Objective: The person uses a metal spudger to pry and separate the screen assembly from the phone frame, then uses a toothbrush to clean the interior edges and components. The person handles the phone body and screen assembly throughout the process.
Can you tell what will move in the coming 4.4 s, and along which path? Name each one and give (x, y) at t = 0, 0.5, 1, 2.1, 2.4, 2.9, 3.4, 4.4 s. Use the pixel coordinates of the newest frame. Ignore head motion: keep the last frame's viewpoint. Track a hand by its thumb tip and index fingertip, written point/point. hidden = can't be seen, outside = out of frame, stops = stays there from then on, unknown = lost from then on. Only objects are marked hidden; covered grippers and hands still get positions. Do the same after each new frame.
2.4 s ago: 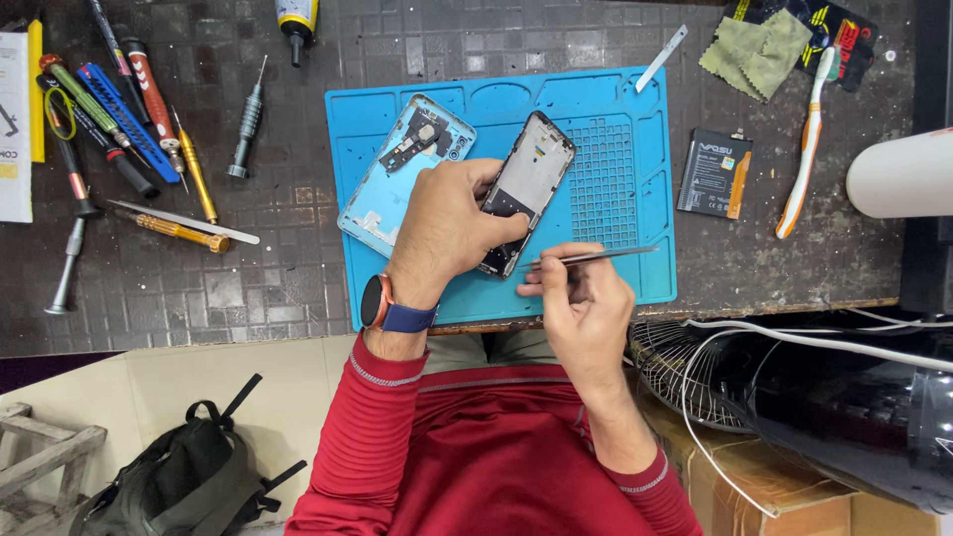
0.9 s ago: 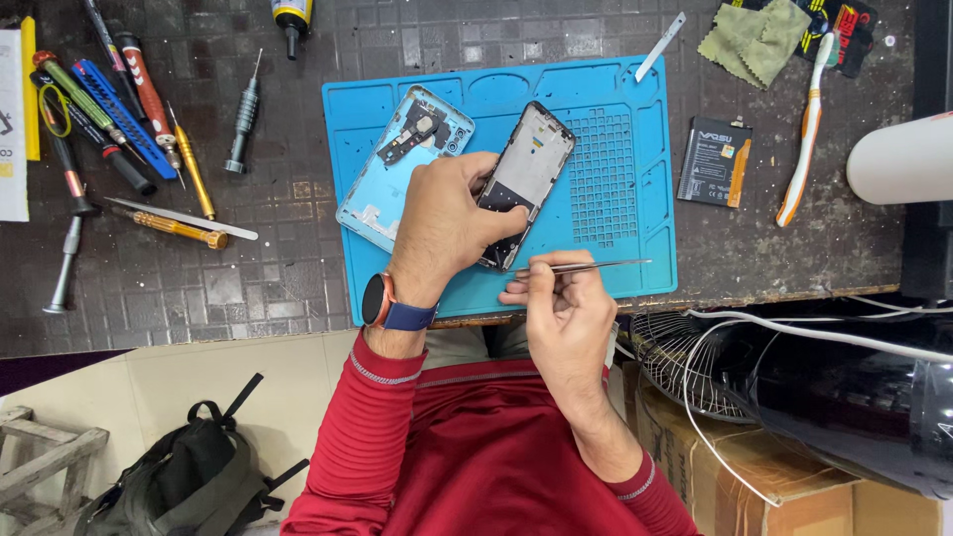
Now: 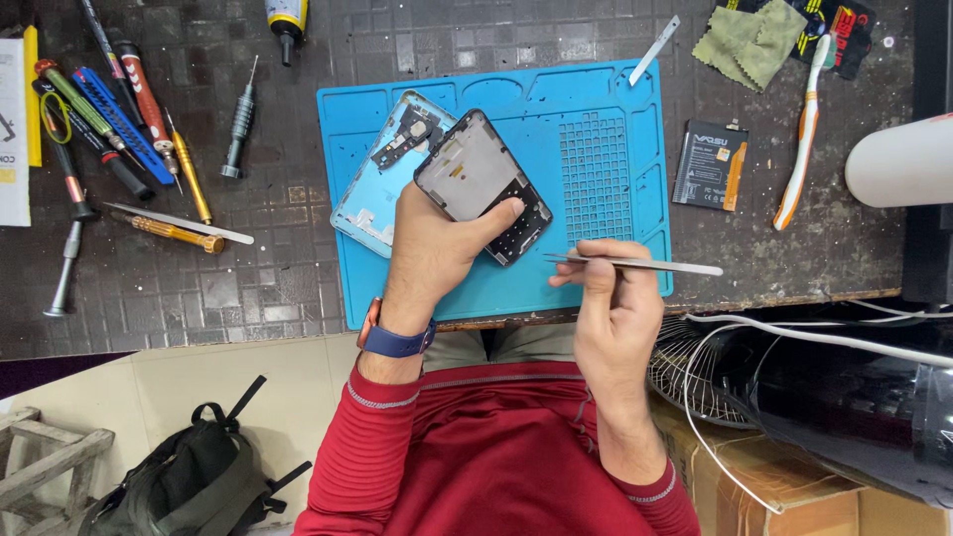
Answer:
silver metal tweezers: (634, 264) (602, 251) (598, 248) (594, 256) (567, 299) (592, 267) (596, 267) (600, 261)
left hand: (518, 204)/(501, 174) (513, 207)/(495, 191) stops
right hand: (594, 256)/(589, 244) (565, 252)/(570, 247) (558, 251)/(556, 248) (554, 256)/(555, 254) (535, 278)/(542, 272) (550, 265)/(556, 262) (556, 261)/(561, 258) (559, 262)/(561, 255)

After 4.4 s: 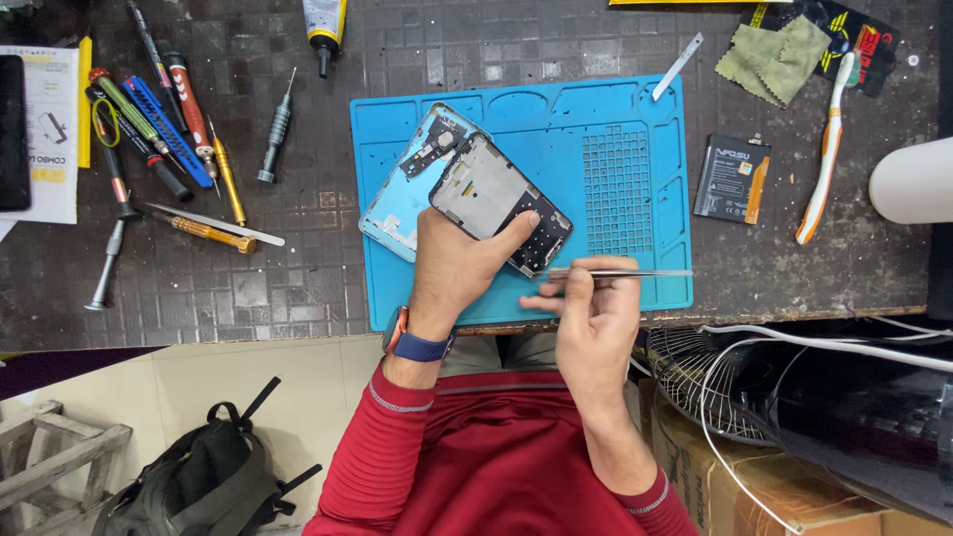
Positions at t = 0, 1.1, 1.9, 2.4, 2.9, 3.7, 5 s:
black and silver phone frame: (500, 204) (497, 250) (504, 245) (503, 246) (505, 247) (553, 248) (550, 244)
silver metal tweezers: (618, 272) (646, 265) (660, 269) (557, 291) (536, 303) (601, 285) (595, 283)
left hand: (530, 219)/(517, 207) (487, 260)/(448, 223) (494, 260)/(455, 224) (496, 262)/(452, 233) (495, 263)/(454, 243) (529, 254)/(510, 250) (528, 253)/(505, 251)
right hand: (576, 272)/(579, 265) (610, 272)/(622, 248) (629, 261)/(639, 256) (532, 288)/(541, 281) (509, 297)/(515, 292) (575, 272)/(583, 275) (566, 271)/(575, 272)

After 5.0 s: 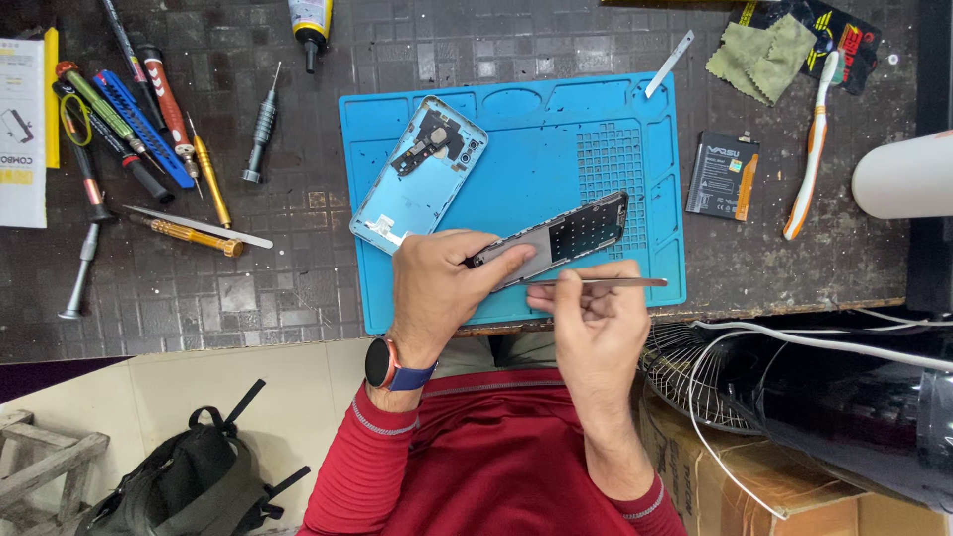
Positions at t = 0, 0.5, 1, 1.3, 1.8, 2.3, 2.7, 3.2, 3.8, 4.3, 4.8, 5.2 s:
black and silver phone frame: (548, 243) (549, 242) (553, 239) (552, 238) (539, 192) (522, 182) (522, 185) (526, 181) (556, 202) stops
silver metal tweezers: (593, 281) (564, 289) (572, 293) (635, 301) (648, 290) (628, 272) (627, 263) (627, 270) (661, 255) (640, 268) (601, 297) (603, 306)
left hand: (527, 252)/(502, 250) (528, 246)/(502, 251) (532, 244)/(503, 248) (529, 248)/(513, 219) (527, 236)/(503, 215) (527, 229)/(496, 203) (524, 227)/(494, 207) (525, 223)/(494, 191) (538, 239)/(525, 198) stops
right hand: (564, 270)/(573, 271) (537, 280)/(546, 283) (544, 282)/(551, 280) (610, 291)/(622, 283) (615, 281)/(626, 272) (595, 266)/(609, 259) (596, 262)/(606, 257) (589, 271)/(606, 265) (640, 255)/(664, 247) (645, 275)/(643, 252) (582, 305)/(577, 285) (572, 303)/(584, 293)

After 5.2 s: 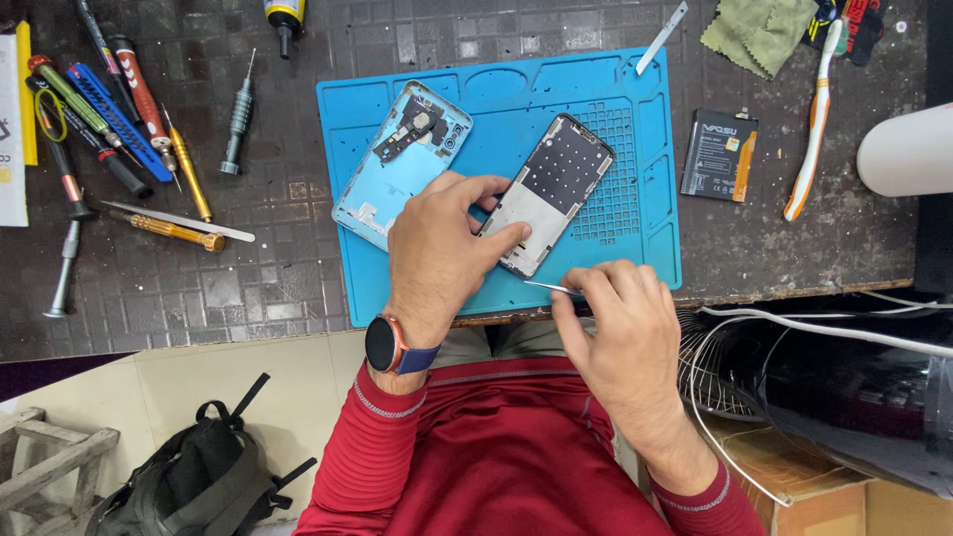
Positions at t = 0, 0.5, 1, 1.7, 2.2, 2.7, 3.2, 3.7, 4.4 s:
silver metal tweezers: (593, 296) (587, 296) (588, 297) (577, 300) (585, 304) (581, 301) (598, 292) (551, 285) (548, 283)
right hand: (561, 294)/(572, 284) (557, 292)/(568, 283) (556, 293)/(568, 284) (548, 288)/(556, 283) (557, 294)/(565, 287) (545, 286)/(553, 284) (547, 277)/(555, 263) (531, 285)/(537, 278) (526, 277)/(538, 263)

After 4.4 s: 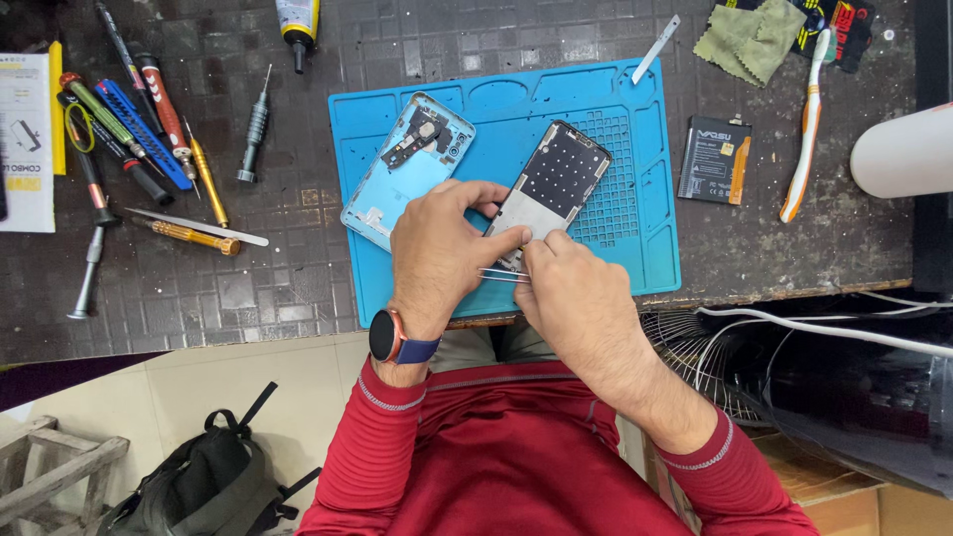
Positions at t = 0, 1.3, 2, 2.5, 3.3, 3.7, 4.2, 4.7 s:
black and silver phone frame: (546, 199) (543, 200) (533, 229) (516, 232) (511, 234) stops
silver metal tweezers: (546, 281) (701, 65) (734, 55) stops
white and orange toothbrush: (810, 125) (810, 125) (813, 107) (613, 299) (589, 320) (574, 278) (569, 265) (572, 272)
left hand: (525, 233)/(505, 200) (522, 236)/(506, 201) (529, 233)/(506, 238) (517, 229)/(495, 244) (514, 228)/(501, 227) (512, 228)/(503, 223) (513, 230)/(499, 230) (512, 232)/(501, 231)
right hand: (526, 279)/(538, 265) (692, 65)/(693, 84) (824, 86)/(849, 64) (593, 282)/(579, 241) (568, 307)/(548, 256) (561, 265)/(544, 210) (551, 249)/(539, 193) (558, 253)/(541, 201)

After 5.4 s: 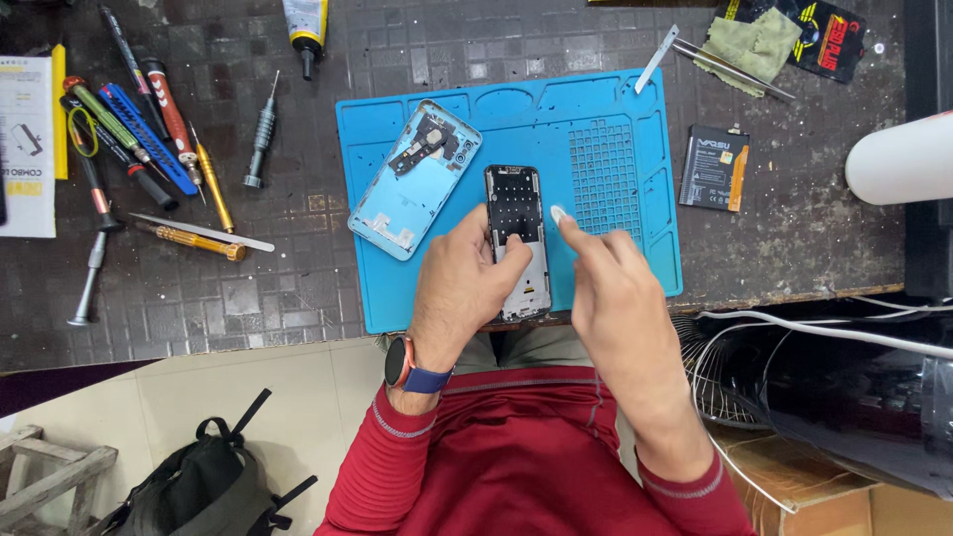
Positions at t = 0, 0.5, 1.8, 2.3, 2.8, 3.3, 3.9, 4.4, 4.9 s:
black and silver phone frame: (518, 243) (518, 242) (513, 235) (496, 235) (507, 235) (501, 233) (502, 226) (498, 234) (483, 231)
white and orange toothbrush: (605, 283) (633, 378) (590, 397) (623, 379) (610, 379) (617, 369) (610, 371) (616, 367) (658, 394)
left hand: (521, 238)/(511, 237) (520, 238)/(503, 244) (438, 233)/(557, 198) (427, 245)/(534, 195) (452, 251)/(542, 196) (443, 252)/(538, 193) (444, 245)/(537, 190) (439, 251)/(533, 191) (388, 226)/(523, 188)
right hand: (581, 266)/(563, 217) (603, 371)/(575, 319) (558, 360)/(553, 338) (593, 331)/(594, 305) (582, 345)/(577, 310) (592, 331)/(588, 295) (579, 345)/(575, 305) (590, 336)/(583, 299) (629, 366)/(644, 324)

